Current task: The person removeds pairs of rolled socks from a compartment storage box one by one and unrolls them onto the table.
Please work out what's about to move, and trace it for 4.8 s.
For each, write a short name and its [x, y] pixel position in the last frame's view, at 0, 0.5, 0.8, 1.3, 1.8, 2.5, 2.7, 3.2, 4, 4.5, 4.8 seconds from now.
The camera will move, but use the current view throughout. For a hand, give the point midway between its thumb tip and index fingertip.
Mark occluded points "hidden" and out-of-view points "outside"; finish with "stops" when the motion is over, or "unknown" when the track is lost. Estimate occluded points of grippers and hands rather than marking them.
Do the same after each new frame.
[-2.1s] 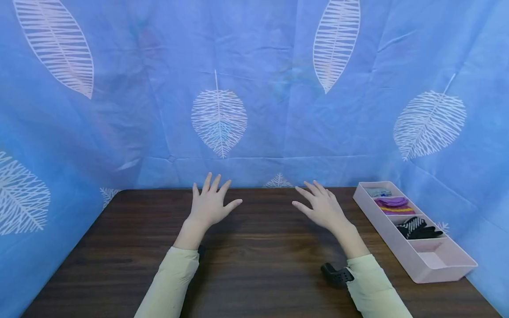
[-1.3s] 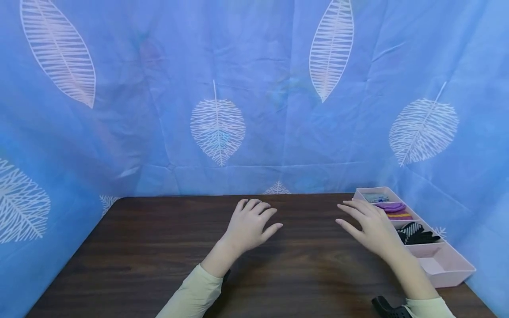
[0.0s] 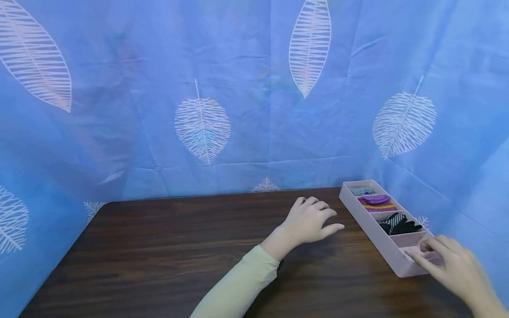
black and white striped sock: [398, 224] [398, 224] [398, 224] [398, 224] [403, 223] [402, 222] [402, 221] [401, 208] [347, 198] [316, 202] [295, 208]
black and white striped sock: [398, 224] [398, 224] [398, 224] [398, 224] [403, 223] [402, 222] [402, 221] [401, 208] [347, 198] [316, 202] [295, 208]
left hand: [345, 221] [373, 216] [389, 220] [396, 227] [399, 227] [397, 226] [397, 225] [399, 209] [344, 202] [312, 205] [292, 211]

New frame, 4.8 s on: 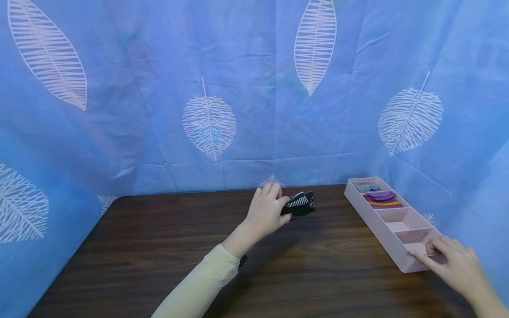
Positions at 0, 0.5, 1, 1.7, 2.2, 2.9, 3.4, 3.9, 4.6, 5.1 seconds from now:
black and white striped sock: [299, 204] [273, 215] [271, 229] [271, 240] [270, 240] [269, 240] [271, 239] [268, 239] [264, 234] [263, 232]
black and white striped sock: [299, 204] [273, 215] [271, 229] [271, 240] [270, 240] [269, 240] [271, 239] [268, 239] [264, 234] [263, 232]
left hand: [296, 207] [272, 218] [267, 232] [270, 235] [269, 234] [268, 232] [276, 232] [277, 226] [267, 213] [263, 207]
right hand: [426, 256] [426, 256] [426, 256] [422, 249] [366, 235] [283, 254] [279, 267] [280, 265] unknown

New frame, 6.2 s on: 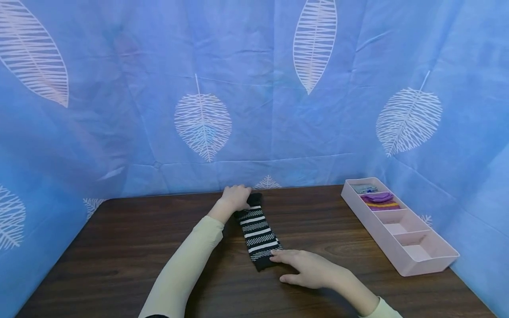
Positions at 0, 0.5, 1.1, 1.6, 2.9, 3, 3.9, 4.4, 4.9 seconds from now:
black and white striped sock: [256, 230] [254, 228] [254, 226] [253, 227] [243, 237] [239, 237] [229, 244] [215, 247] [198, 246]
black and white striped sock: [256, 230] [254, 228] [254, 227] [253, 227] [243, 238] [239, 238] [228, 245] [214, 247] [197, 247]
left hand: [257, 198] [246, 192] [250, 190] [255, 202] [222, 231] [219, 237] [206, 276] [201, 299] [187, 304]

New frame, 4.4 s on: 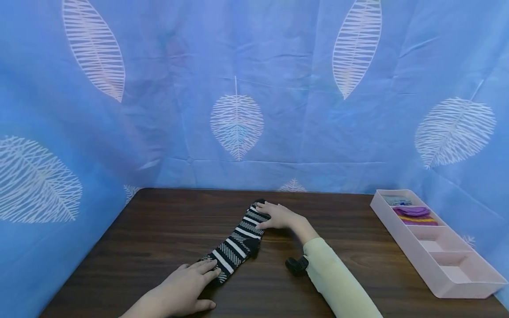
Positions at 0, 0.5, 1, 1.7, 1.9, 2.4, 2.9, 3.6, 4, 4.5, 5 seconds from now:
black and white striped sock: [241, 242] [225, 239] [205, 238] [177, 232] [171, 232] [164, 232] [165, 231] [164, 230] [166, 228] [167, 223] [175, 219]
black and white striped sock: [241, 242] [227, 237] [207, 233] [179, 219] [174, 218] [163, 216] stops
left hand: [226, 289] [213, 292] [195, 287] [165, 280] [161, 279] [148, 275] [143, 270] [140, 267] [140, 258] [134, 246] [150, 245]
right hand: [262, 217] [238, 212] unknown

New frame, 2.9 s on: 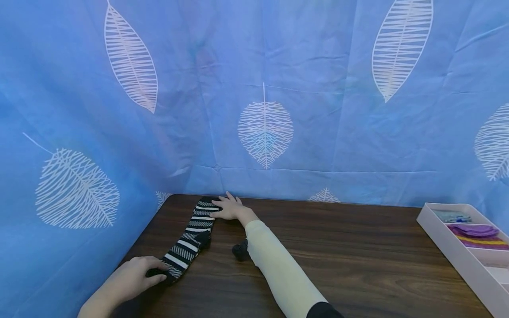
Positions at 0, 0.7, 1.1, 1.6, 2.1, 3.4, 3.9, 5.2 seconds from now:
black and white striped sock: [193, 238] [192, 238] [195, 235] [195, 232] [203, 229] [231, 238] [229, 246] [232, 248]
left hand: [172, 277] [170, 275] [169, 265] [165, 253] [179, 254] [211, 278] [212, 284] [224, 273]

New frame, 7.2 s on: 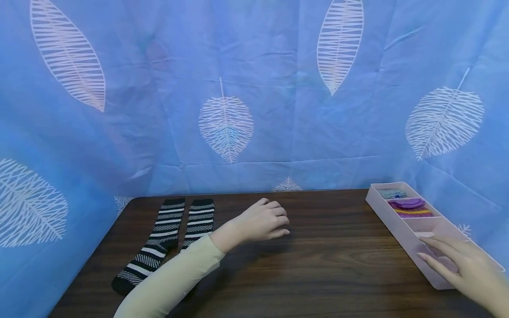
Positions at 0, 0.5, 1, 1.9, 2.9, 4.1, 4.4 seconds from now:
left hand: [293, 229] [327, 213] [358, 212] [398, 212] [410, 208] [407, 214] [409, 214]
right hand: [425, 252] [457, 268] [465, 276] stops

